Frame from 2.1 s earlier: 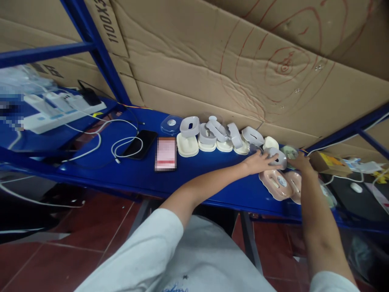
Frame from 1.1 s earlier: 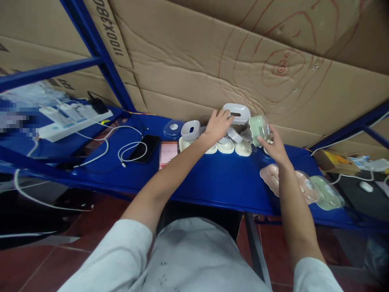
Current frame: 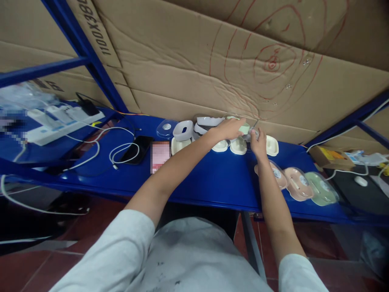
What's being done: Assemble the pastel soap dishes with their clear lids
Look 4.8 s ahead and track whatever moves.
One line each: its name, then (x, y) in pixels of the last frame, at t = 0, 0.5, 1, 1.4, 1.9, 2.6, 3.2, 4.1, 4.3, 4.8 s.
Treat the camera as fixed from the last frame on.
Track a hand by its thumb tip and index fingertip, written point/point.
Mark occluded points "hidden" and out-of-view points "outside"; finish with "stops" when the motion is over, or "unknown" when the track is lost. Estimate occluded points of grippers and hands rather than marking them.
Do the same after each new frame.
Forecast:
pink slotted soap dish insert: (275, 175) (275, 175) (261, 171) (222, 132) (202, 118) (220, 116) (223, 120) stops
clear soap dish lid: (277, 174) (277, 174) (263, 169) (233, 127) (218, 125) hidden hidden hidden hidden hidden
pink slotted soap dish insert: (298, 183) (298, 183) (298, 183) (298, 183) (298, 183) (298, 183) (288, 179) (234, 172) (234, 169) (232, 163)
clear soap dish lid: (300, 182) (300, 182) (300, 182) (300, 182) (300, 182) (300, 182) (289, 177) (248, 130) (249, 129) hidden
cream soap dish base: hidden hidden hidden hidden hidden hidden hidden (234, 183) (236, 180) (221, 177)
left hand: (241, 134)/(242, 126) (245, 130)/(246, 124) (247, 153)/(252, 146) (229, 127)/(216, 117) (203, 116)/(194, 107) (179, 117)/(170, 108) unknown
right hand: (252, 130)/(257, 127) (256, 131)/(259, 129) (257, 175)/(265, 161) (237, 126)/(236, 116) (217, 119)/(211, 114) (224, 120)/(225, 112) (278, 181)/(292, 172) (251, 133)/(250, 128) (258, 131)/(256, 125) (229, 182)/(242, 165)

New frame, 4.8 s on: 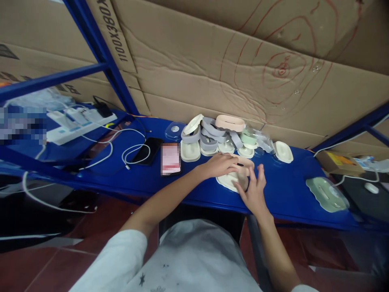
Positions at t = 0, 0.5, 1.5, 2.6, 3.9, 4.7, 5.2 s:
pink slotted soap dish insert: (241, 166) (218, 116) stops
cream soap dish base: (230, 180) (234, 175) (255, 127) stops
green slotted soap dish insert: (327, 194) (327, 194) hidden (241, 172) (172, 131) (167, 130) (167, 130)
clear soap dish lid: (329, 192) (329, 192) hidden (255, 119) (256, 123) stops
cream soap dish base: hidden hidden hidden (241, 185) (247, 170) (260, 175) (232, 170)
left hand: (237, 171)/(235, 167) (214, 120)/(214, 117) (222, 146)/(226, 139) (240, 181)/(243, 177) (168, 130)/(172, 127) (208, 170)/(210, 162) (214, 182)/(219, 173)
right hand: (237, 185)/(251, 168) (236, 190)/(231, 181) unknown

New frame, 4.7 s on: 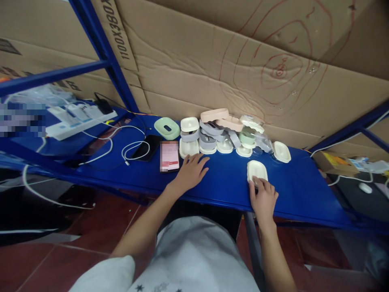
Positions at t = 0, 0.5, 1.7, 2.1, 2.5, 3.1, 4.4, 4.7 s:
clear soap dish lid: (264, 142) (264, 142) (283, 157) (267, 159) (249, 173) stops
cream soap dish base: (257, 173) (230, 167) (227, 172) (213, 170) stops
cream soap dish base: (281, 152) (283, 152) (283, 169) (288, 169) (288, 169) (288, 175) (244, 182) (250, 185)
grey slotted soap dish insert: (190, 135) (190, 135) (190, 135) (190, 135) (190, 135) (190, 135) (195, 147) (206, 163)
left hand: (206, 167)/(209, 159) (212, 179)/(217, 171) (223, 188)/(222, 181) (209, 183)/(210, 180) (205, 182)/(209, 181) (208, 179)/(204, 175) (191, 159)/(191, 151) (196, 177)/(201, 170)
right hand: (252, 182)/(254, 178) (273, 164)/(271, 155) (294, 159)/(294, 158) (288, 166)/(286, 164) (267, 163)/(269, 157) (287, 179)/(287, 173) (243, 195)/(239, 184) (221, 177)/(221, 159)

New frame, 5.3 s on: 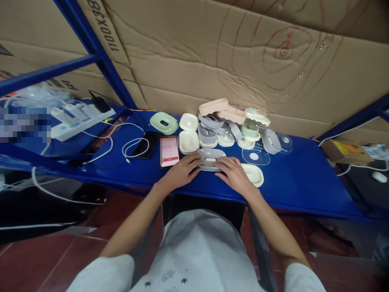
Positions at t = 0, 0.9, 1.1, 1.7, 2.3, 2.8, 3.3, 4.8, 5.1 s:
clear soap dish lid: (255, 156) (211, 158) (212, 160) (208, 162) (209, 162) (208, 162) (208, 162) (297, 175) (297, 175)
cream soap dish base: (211, 169) (206, 178) (209, 178) hidden hidden hidden hidden hidden hidden
cream soap dish base: (252, 174) (252, 174) (252, 174) (252, 174) (252, 174) (252, 174) (252, 174) (242, 170) (242, 169)
grey slotted soap dish insert: (210, 159) (208, 167) (210, 165) (206, 165) (208, 165) (207, 165) (207, 165) (296, 176) (296, 176)
left hand: (201, 169)/(206, 164) (205, 176)/(204, 155) (204, 172)/(207, 157) (204, 174)/(203, 158) (203, 171)/(206, 158) (203, 169)/(205, 157) (202, 171)/(203, 157) (209, 150)/(210, 146) (213, 157)/(213, 154)
right hand: (216, 172)/(211, 165) (231, 161)/(227, 158) (232, 162)/(234, 151) (216, 175)/(212, 160) (218, 174)/(214, 160) (218, 172)/(213, 160) (217, 173)/(214, 158) (242, 180)/(241, 167) (242, 180)/(241, 167)

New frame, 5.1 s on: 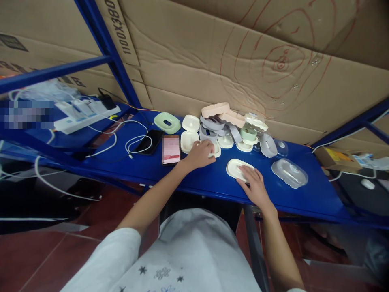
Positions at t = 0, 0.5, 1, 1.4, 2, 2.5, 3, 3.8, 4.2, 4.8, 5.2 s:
clear soap dish lid: hidden hidden hidden hidden hidden hidden hidden hidden (227, 137) (236, 137) (213, 168)
cream soap dish base: (239, 170) (243, 168) (247, 169) (247, 169) (247, 169) (247, 169) (247, 169) (245, 166) (249, 167) stops
cream soap dish base: (212, 149) (218, 168) (224, 182) (224, 182) (224, 182) (224, 182) (217, 182) stops
grey slotted soap dish insert: (207, 135) (207, 135) (213, 141) (222, 158) (219, 166) (220, 169) (216, 171) (216, 171) (215, 171) (213, 171) (212, 173)
grey slotted soap dish insert: (235, 134) (235, 134) (235, 134) (235, 134) (235, 134) (235, 134) (235, 134) (235, 134) (229, 135) (234, 142) (236, 142)
left hand: (212, 157)/(212, 154) (230, 183)/(232, 180) (214, 145)/(216, 143) (231, 175)/(231, 169) (216, 182)/(223, 175) (211, 178)/(218, 171) (212, 186)/(216, 176) (211, 183)/(215, 173) (212, 183)/(214, 172) (209, 181)/(210, 173) (211, 184)/(206, 152)
right hand: (239, 180)/(238, 168) (243, 177)/(244, 165) (231, 184)/(231, 169) (260, 170)/(269, 157) (282, 150)/(289, 142) (267, 149)/(265, 140) (225, 186)/(220, 177) (248, 177)/(246, 166) (223, 147)/(223, 138) (239, 135)/(236, 131) (226, 180)/(226, 170)

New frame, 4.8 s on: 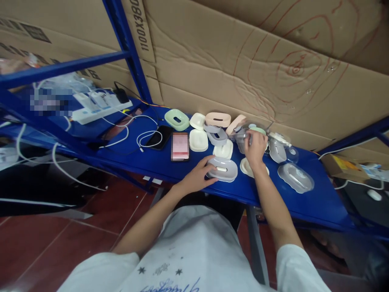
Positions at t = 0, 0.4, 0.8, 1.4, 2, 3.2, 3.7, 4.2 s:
clear soap dish lid: (244, 138) (222, 167) (222, 172) (222, 171) (220, 169) hidden hidden (311, 169)
green slotted soap dish insert: (177, 119) (177, 119) (177, 119) (177, 119) (177, 119) (177, 119) (176, 119) (207, 149)
grey slotted soap dish insert: (222, 170) (221, 171) (221, 175) (221, 173) (219, 171) hidden hidden (311, 170)
left hand: (216, 179)/(217, 172) (218, 182)/(214, 151) (217, 185)/(220, 158) (218, 185)/(222, 159) (216, 184)/(219, 157) (190, 139)/(193, 137) (180, 130)/(181, 125) (214, 161)/(214, 157)
right hand: (248, 136)/(244, 132) (233, 180)/(233, 170) (224, 187)/(221, 174) (226, 186)/(220, 172) (226, 187)/(223, 170) unknown

